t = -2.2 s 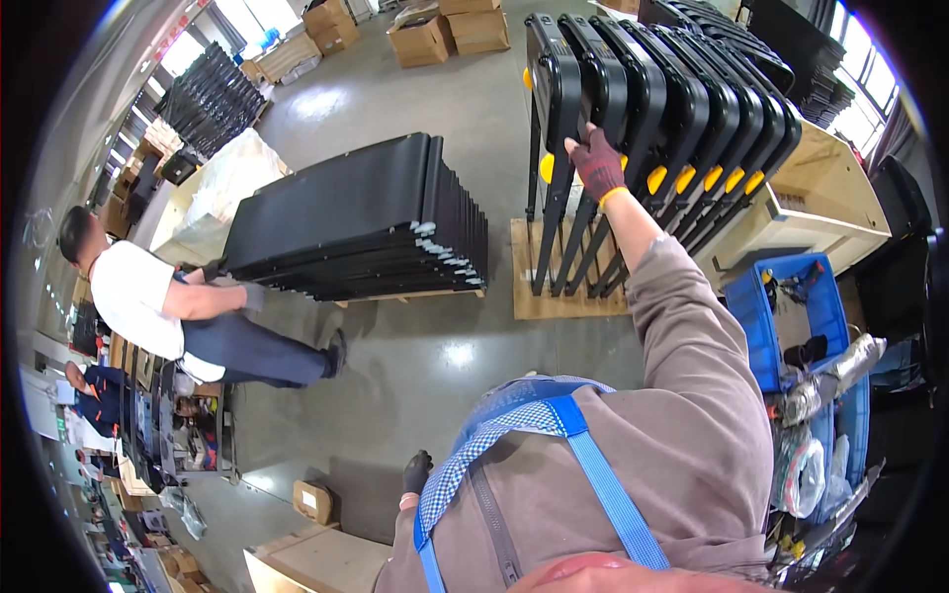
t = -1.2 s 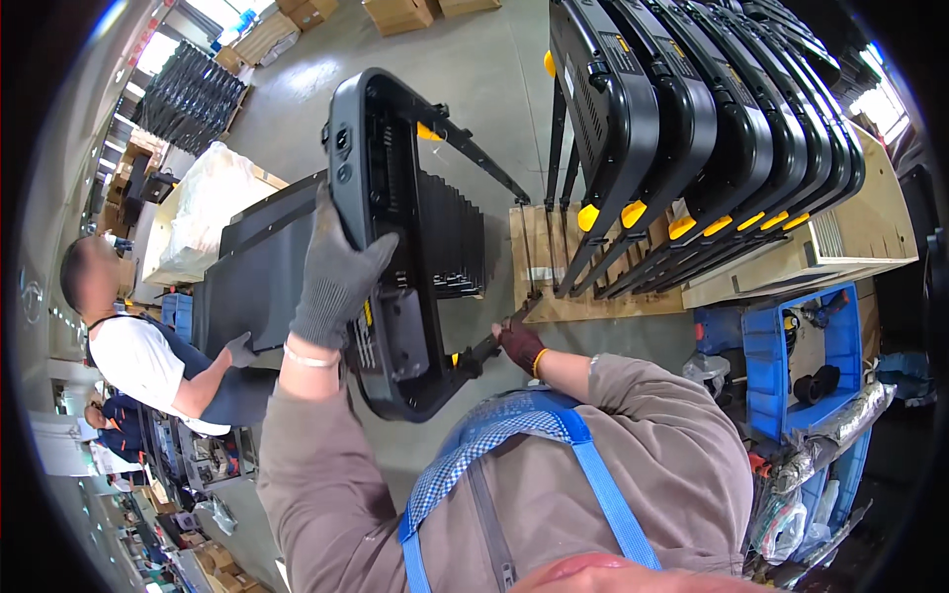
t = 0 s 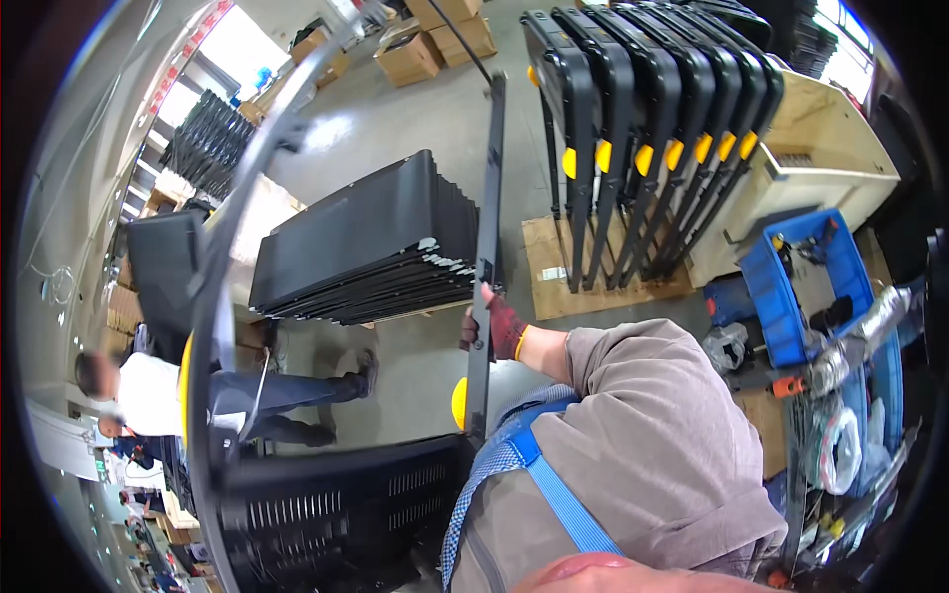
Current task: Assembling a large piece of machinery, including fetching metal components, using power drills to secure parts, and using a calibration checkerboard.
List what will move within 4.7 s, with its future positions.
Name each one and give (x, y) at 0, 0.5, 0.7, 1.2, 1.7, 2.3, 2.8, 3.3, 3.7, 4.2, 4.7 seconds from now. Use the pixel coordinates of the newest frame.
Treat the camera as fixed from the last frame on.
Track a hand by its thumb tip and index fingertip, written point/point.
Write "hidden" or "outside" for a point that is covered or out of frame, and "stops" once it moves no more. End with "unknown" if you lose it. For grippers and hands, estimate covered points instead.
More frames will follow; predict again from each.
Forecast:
black treadmill base frame with yellow wheels: (356, 348) (413, 339) (550, 293) (818, 386) (864, 412) (838, 446) (837, 453) (848, 461) (848, 458) (837, 453) (841, 451)
left hand: (395, 524)/(349, 516) (389, 531)/(359, 517) (409, 499)/(383, 481) (718, 323)/(715, 293) (849, 215)/(848, 191) (851, 250)/(852, 226) (854, 264)/(862, 234) (859, 259)/(859, 230) (837, 249)/(834, 220) (846, 260)/(846, 236) (858, 280)/(860, 260)
right hand: (488, 283)/(474, 315) (806, 308)/(775, 306) (849, 396)/(838, 392) (843, 537)/(845, 533) (825, 571)/(825, 570) (828, 573)/(825, 571) (833, 570)/(828, 569) unknown

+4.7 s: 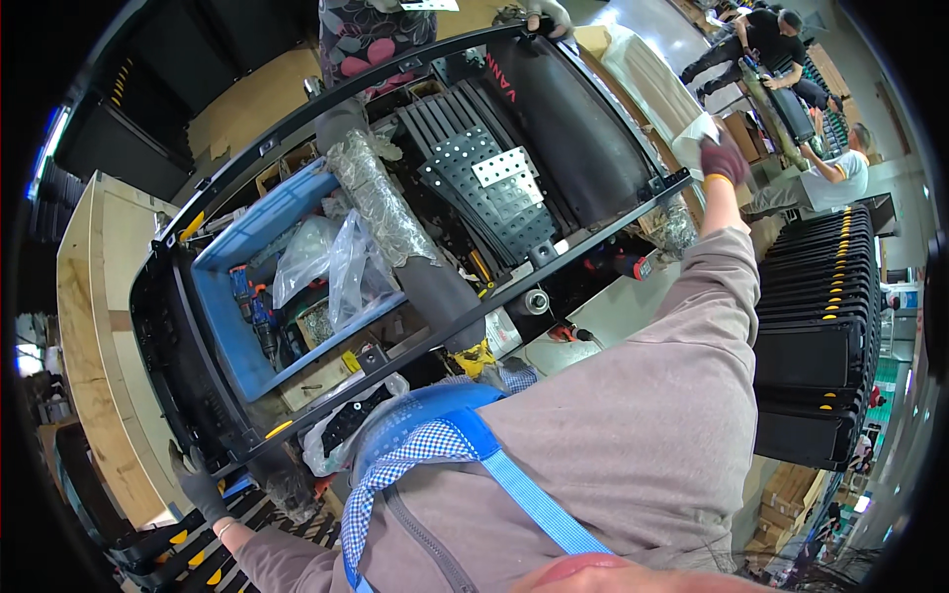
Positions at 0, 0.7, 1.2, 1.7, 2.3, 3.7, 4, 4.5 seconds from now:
black treadmill base frame with yellow wheels: (383, 237) (377, 236) (371, 233) (343, 215) stops
black and white sheet of adhesive pads: (492, 169) (520, 198) (512, 211) (414, 195) (332, 460) (324, 527) (323, 521) (331, 496)
left hand: (190, 448)/(172, 440) (221, 465)/(201, 455) (229, 454)/(208, 442) (253, 447)/(228, 429) (356, 472)/(340, 449) (329, 545)/(332, 526) (333, 539)/(336, 522) (350, 511)/(341, 495)
right hand: (703, 137)/(713, 132) (532, 154)/(522, 144) (540, 184)/(536, 171) (448, 162)/(436, 151) (329, 440)/(313, 440) (253, 400)/(254, 394) (259, 398)/(265, 389) (338, 488)/(328, 489)

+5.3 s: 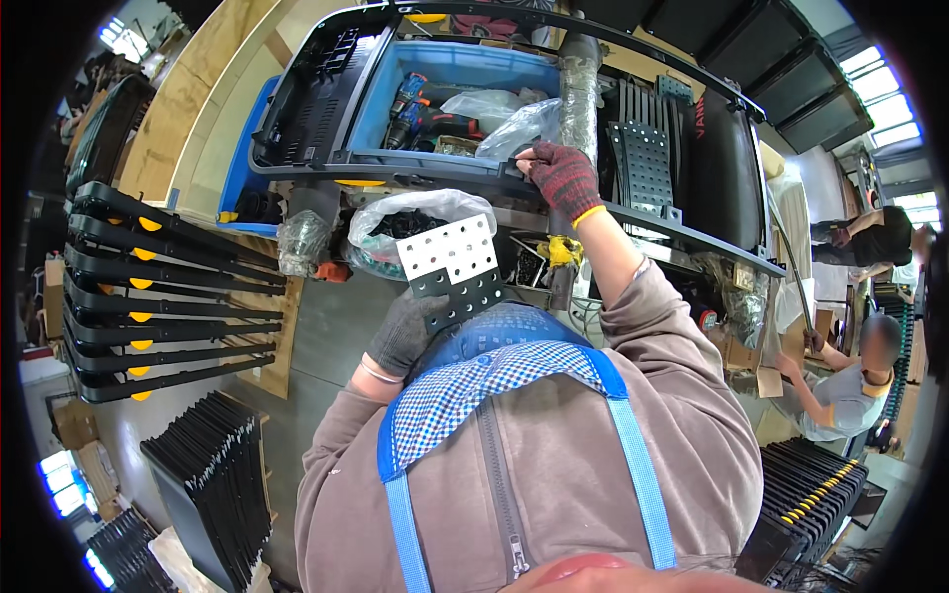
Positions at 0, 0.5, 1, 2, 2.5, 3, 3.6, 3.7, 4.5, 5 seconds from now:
black and white sheet of adhesive pads: (451, 271) (457, 270) (503, 251) (589, 257) (589, 256) (609, 240) (602, 239) (593, 237) stops
left hand: (457, 322)/(464, 289) (436, 288)/(450, 276) (500, 281)/(502, 256) (573, 290)/(580, 260) (566, 297)/(582, 269) (595, 277)/(599, 250) (590, 261)/(592, 238) (578, 262)/(581, 236) (570, 289)/(577, 254) (577, 291)/(587, 252)
right hand: (522, 164)/(522, 158) (512, 167)/(516, 164) (518, 246)/(522, 235) (669, 209)/(667, 205) (666, 209)/(668, 205) (618, 244)/(622, 234) (704, 220)/(712, 210) (735, 220)/(740, 212) (754, 246)/(753, 242) (762, 252)/(769, 247)

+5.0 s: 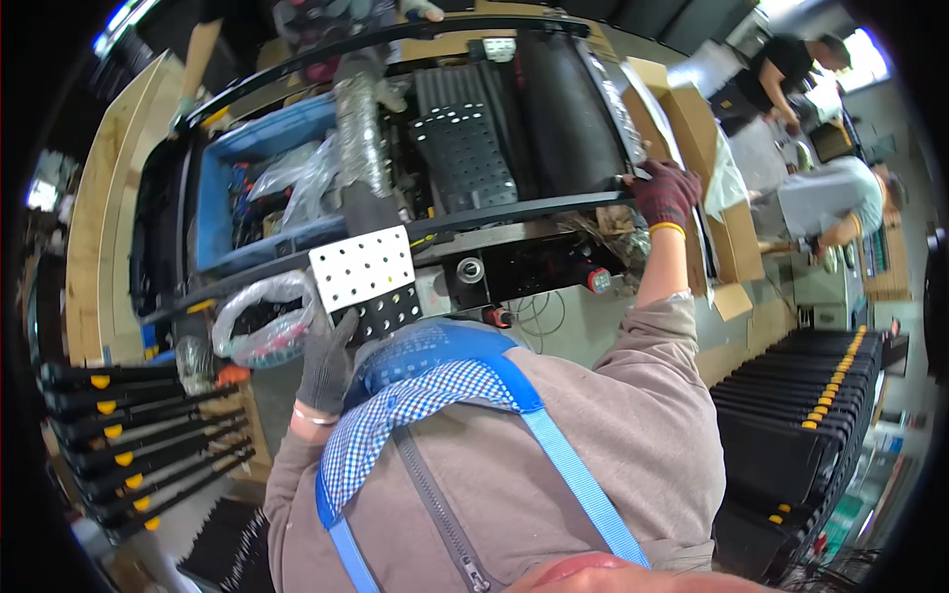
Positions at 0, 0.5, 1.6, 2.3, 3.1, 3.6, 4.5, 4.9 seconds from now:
black and white sheet of adhesive pads: (366, 283) (393, 272) hidden hidden hidden hidden hidden hidden
left hand: (379, 336)/(361, 299) (373, 298)/(384, 278) (332, 545)/(329, 531) outside outside outside outside outside
right hand: (634, 182)/(641, 171) (444, 276)/(419, 241) (327, 428)/(308, 418) (308, 444)/(310, 436) (215, 556)/(216, 546) (248, 571)/(252, 570) outside/(215, 583) outside/(203, 580)

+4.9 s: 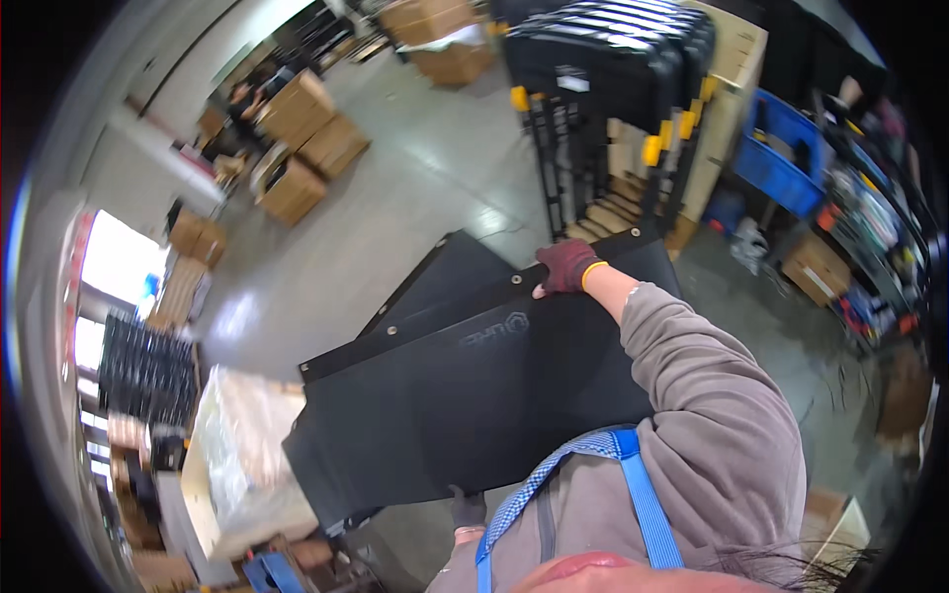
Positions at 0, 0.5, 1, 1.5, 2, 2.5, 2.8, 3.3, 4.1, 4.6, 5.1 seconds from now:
black treadmill deck with belt: (474, 385) (814, 306) (919, 263) hidden hidden (913, 183) stops
orange pneumatic screwdriver: hidden (905, 321) (905, 321) (905, 321) (905, 321) (905, 321) (905, 321) (905, 321) (905, 321) (905, 321) (885, 348)
left hand: (479, 488)/(468, 484) (602, 393)/(599, 373) (783, 275)/(785, 269) (868, 224)/(871, 212) (906, 193)/(905, 197) (895, 206)/(892, 216) (906, 216)/(904, 227) (860, 231)/(856, 230) (857, 242)/(858, 245) (860, 236)/(857, 236) (855, 214)/(857, 221)
right hand: (542, 292)/(549, 261) (838, 292)/(857, 284) unknown

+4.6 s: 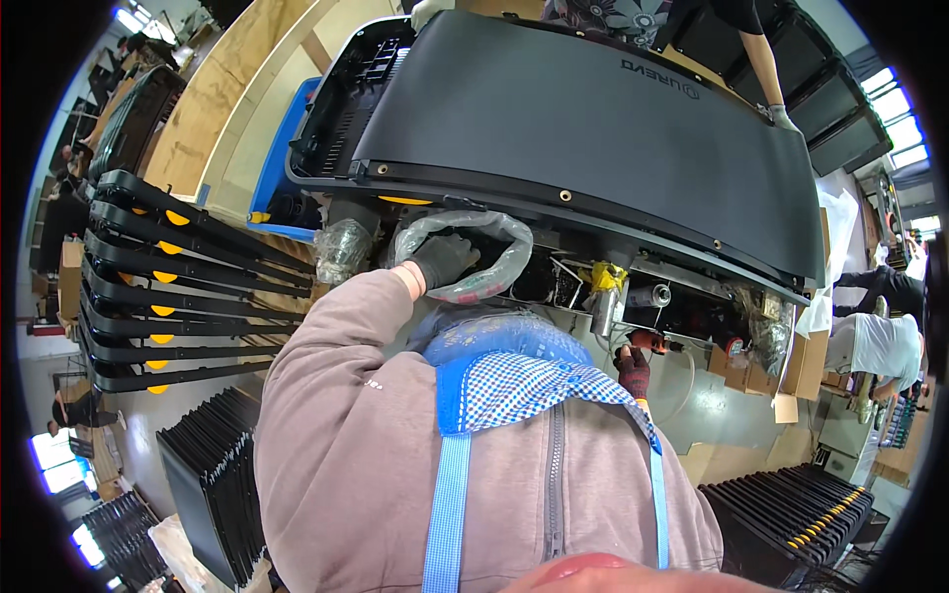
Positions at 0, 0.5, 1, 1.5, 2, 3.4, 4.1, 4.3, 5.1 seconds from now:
orange pneumatic screwdriver: (647, 341) (647, 334) (655, 352) (712, 396) (825, 412) (851, 361) (852, 266) (851, 266) (845, 271)
handful of black screws: hidden hidden (451, 249) (487, 245) (641, 277) (769, 298) hidden hidden hidden
left hand: (469, 262)/(470, 257) (452, 226)/(463, 231) (444, 226)/(455, 225) (483, 219)/(498, 222) (642, 255)/(651, 261) (778, 293)/(776, 293) (766, 240)/(754, 230) (748, 221)/(737, 212) (736, 216)/(730, 222)
right hand: (625, 347)/(622, 346) (642, 331)/(650, 334) (651, 345)/(657, 343) (716, 401)/(713, 376) (826, 442)/(851, 407) (822, 358)/(849, 353) (836, 258)/(843, 244) (833, 257)/(840, 243) (823, 264)/(833, 250)

